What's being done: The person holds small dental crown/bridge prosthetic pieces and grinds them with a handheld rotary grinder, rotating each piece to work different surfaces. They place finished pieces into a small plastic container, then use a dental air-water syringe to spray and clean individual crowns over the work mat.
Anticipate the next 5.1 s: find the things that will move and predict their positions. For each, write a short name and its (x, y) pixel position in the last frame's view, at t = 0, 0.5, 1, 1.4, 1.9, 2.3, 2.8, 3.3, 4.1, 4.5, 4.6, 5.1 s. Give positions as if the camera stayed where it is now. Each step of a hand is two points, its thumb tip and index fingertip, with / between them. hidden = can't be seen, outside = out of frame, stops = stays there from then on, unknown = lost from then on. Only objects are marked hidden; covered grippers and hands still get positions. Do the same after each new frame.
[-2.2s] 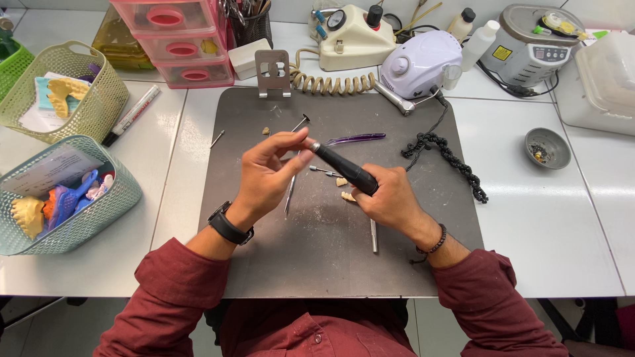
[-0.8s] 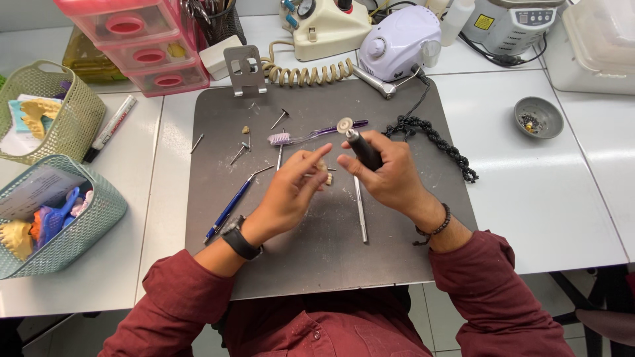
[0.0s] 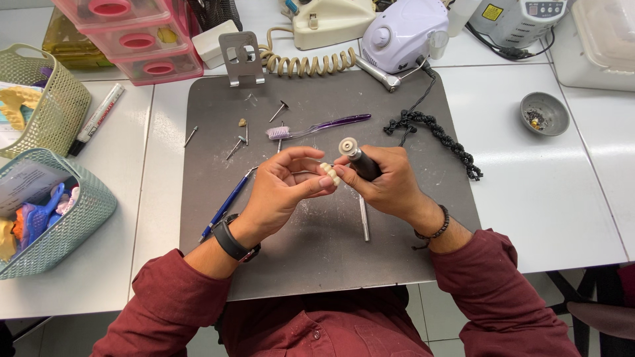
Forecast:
black handheld rotary grinder: (364, 165) (369, 157) (370, 182) (362, 190) (359, 191) (359, 191) (357, 192) (357, 193) (358, 198) (362, 193) (359, 195) (378, 177)
long ivory dental bridge: (329, 174) (321, 169) (329, 181) (332, 189) (332, 189) (333, 189) (332, 189) (332, 189) (332, 197) (333, 197) (335, 198) hidden
round grinding disc bit: (348, 146) (355, 138) (353, 184) (346, 193) (342, 195) (343, 194) (341, 196) (342, 197) (342, 204) (347, 198) (344, 201) (366, 176)
left hand: (322, 179)/(324, 156) (312, 168)/(323, 154) (317, 177)/(333, 165) (321, 187)/(336, 172) (321, 187)/(335, 172) (321, 187)/(336, 173) (321, 187)/(335, 172) (320, 187)/(336, 172) (321, 197)/(339, 182) stops
right hand: (337, 171)/(340, 165) (351, 161)/(352, 146) (333, 203)/(364, 186) (330, 203)/(367, 194) (329, 205)/(367, 197) (329, 205)/(368, 196) (325, 210)/(368, 199) (327, 206)/(369, 198) (328, 208)/(364, 200) (333, 204)/(365, 194) (333, 204)/(368, 195) (347, 188)/(371, 179)

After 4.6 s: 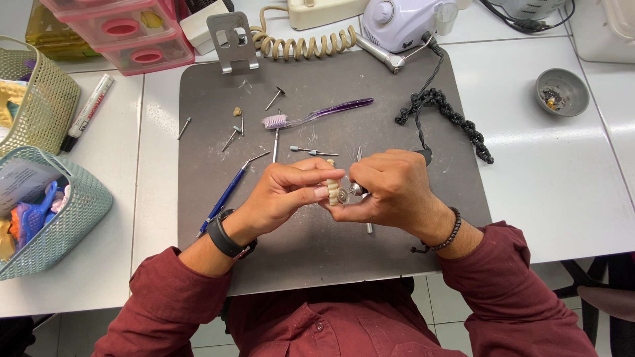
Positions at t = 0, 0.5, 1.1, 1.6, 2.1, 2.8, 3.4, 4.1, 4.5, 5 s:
black handheld rotary grinder: (359, 188) (378, 169) (380, 152) (391, 123) (352, 141) (360, 127) (344, 146) (366, 145) (385, 159) (382, 151)
long ivory dental bridge: (333, 191) hidden hidden (348, 189) (348, 189) (348, 189) (348, 189) (348, 189) (348, 189) hidden
round grinding disc bit: (342, 195) (365, 168) (361, 125) (391, 75) (252, 52) (264, 136) stops
thin metal grinding bur: (185, 128) (185, 128) (185, 128) (185, 128) (185, 128) (234, 116) (299, 101) (351, 106) (386, 112) (391, 226)
left hand: (322, 192)/(341, 174) (323, 188)/(338, 170) (374, 155)/(370, 127) (437, 135)/(422, 164) (279, 68)/(302, 77) (193, 114)/(194, 110) (296, 111)/(294, 81) (375, 162)/(380, 133) (395, 199)/(412, 168) (371, 180)/(404, 179)
right hand: (332, 198)/(368, 189) (346, 182)/(371, 171) (357, 153)/(382, 116) (368, 167)/(382, 165) (345, 177)/(355, 179) (347, 160)/(357, 163) (336, 174)/(349, 174) (347, 167)/(357, 168) (355, 203)/(381, 202) (397, 99)/(362, 138)

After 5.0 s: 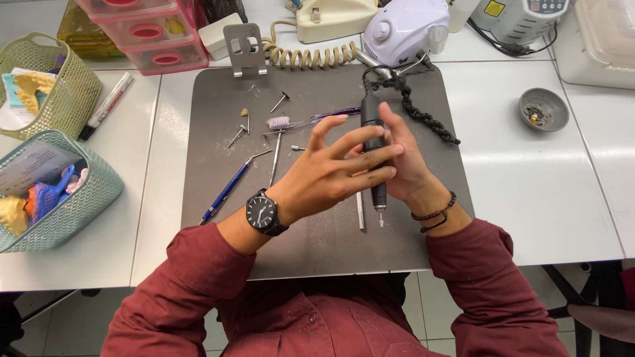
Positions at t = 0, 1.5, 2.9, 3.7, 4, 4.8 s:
black handheld rotary grinder: (374, 147) (417, 194) (397, 222) stops
thin metal grinding bur: (381, 219) (327, 146) (318, 159) stops
left hand: (363, 171)/(392, 170) (322, 169)/(314, 151) (325, 177)/(316, 160) stops
right hand: (389, 103)/(357, 136) (353, 175)/(356, 157) (337, 187)/(346, 169) stops

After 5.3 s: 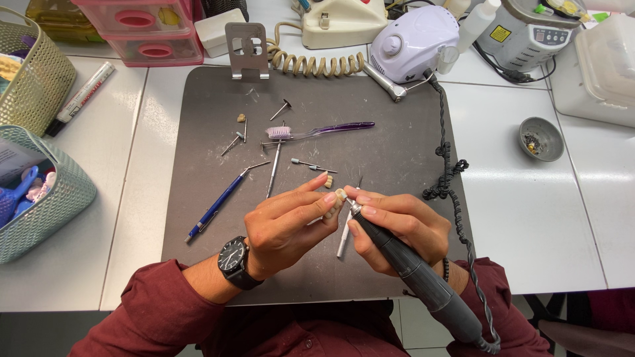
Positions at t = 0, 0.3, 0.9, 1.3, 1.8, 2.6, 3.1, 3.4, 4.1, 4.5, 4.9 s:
black handheld rotary grinder: (418, 274) (419, 274) (417, 276) (416, 271) (409, 279) (403, 280) (400, 280) (402, 279) (409, 279) (403, 279) (395, 279)
thin metal grinding bur: (347, 199) (348, 199) (349, 202) (347, 198) (341, 204) (341, 206) (337, 208) (340, 205) (342, 205) (340, 204) (333, 208)
left hand: (338, 208)/(335, 195) (338, 206)/(334, 192) (343, 207)/(337, 183) (339, 206)/(331, 188) (339, 205)/(330, 191) (339, 207)/(329, 195) (339, 207)/(325, 200) (340, 208)/(324, 201) (337, 205)/(325, 197) (338, 204)/(321, 201) (335, 204)/(321, 203)
right hand: (355, 221)/(367, 208) (355, 219)/(368, 207) (358, 223)/(371, 212) (354, 216)/(367, 203) (347, 223)/(357, 213) (345, 228)/(356, 217) (343, 232)/(353, 220) (345, 228)/(357, 217) (348, 227)/(362, 216) (343, 227)/(355, 215) (338, 232)/(350, 219)

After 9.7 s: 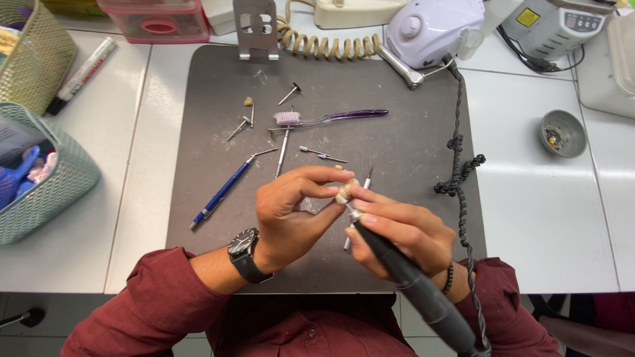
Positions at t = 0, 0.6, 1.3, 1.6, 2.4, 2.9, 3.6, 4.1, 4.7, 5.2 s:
black handheld rotary grinder: (414, 281) (421, 201) (417, 189) (424, 181) (424, 192) (428, 193) (427, 190) (425, 187) (425, 190) (419, 187)
long ivory dental bridge: (345, 191) (341, 179) (341, 184) (343, 178) (349, 177) (348, 171) stops
thin metal grinding bur: (347, 204) (363, 135) (356, 137) (358, 132) (375, 125) (386, 120) (382, 123) stops
left hand: (349, 196)/(328, 194) (344, 185)/(325, 185) (353, 198)/(331, 187) (346, 192)/(333, 182) (342, 182)/(343, 173) (339, 177)/(340, 167) (344, 180)/(343, 172) (342, 179)/(341, 169) (346, 176)/(348, 158) (345, 178)/(340, 169)
right hand: (352, 225)/(368, 212) (360, 176)/(369, 147) (357, 174)/(362, 146) (361, 168)/(364, 137) (366, 177)/(380, 158) (368, 169)/(387, 146) (371, 165)/(381, 146) (368, 166)/(380, 144) stops

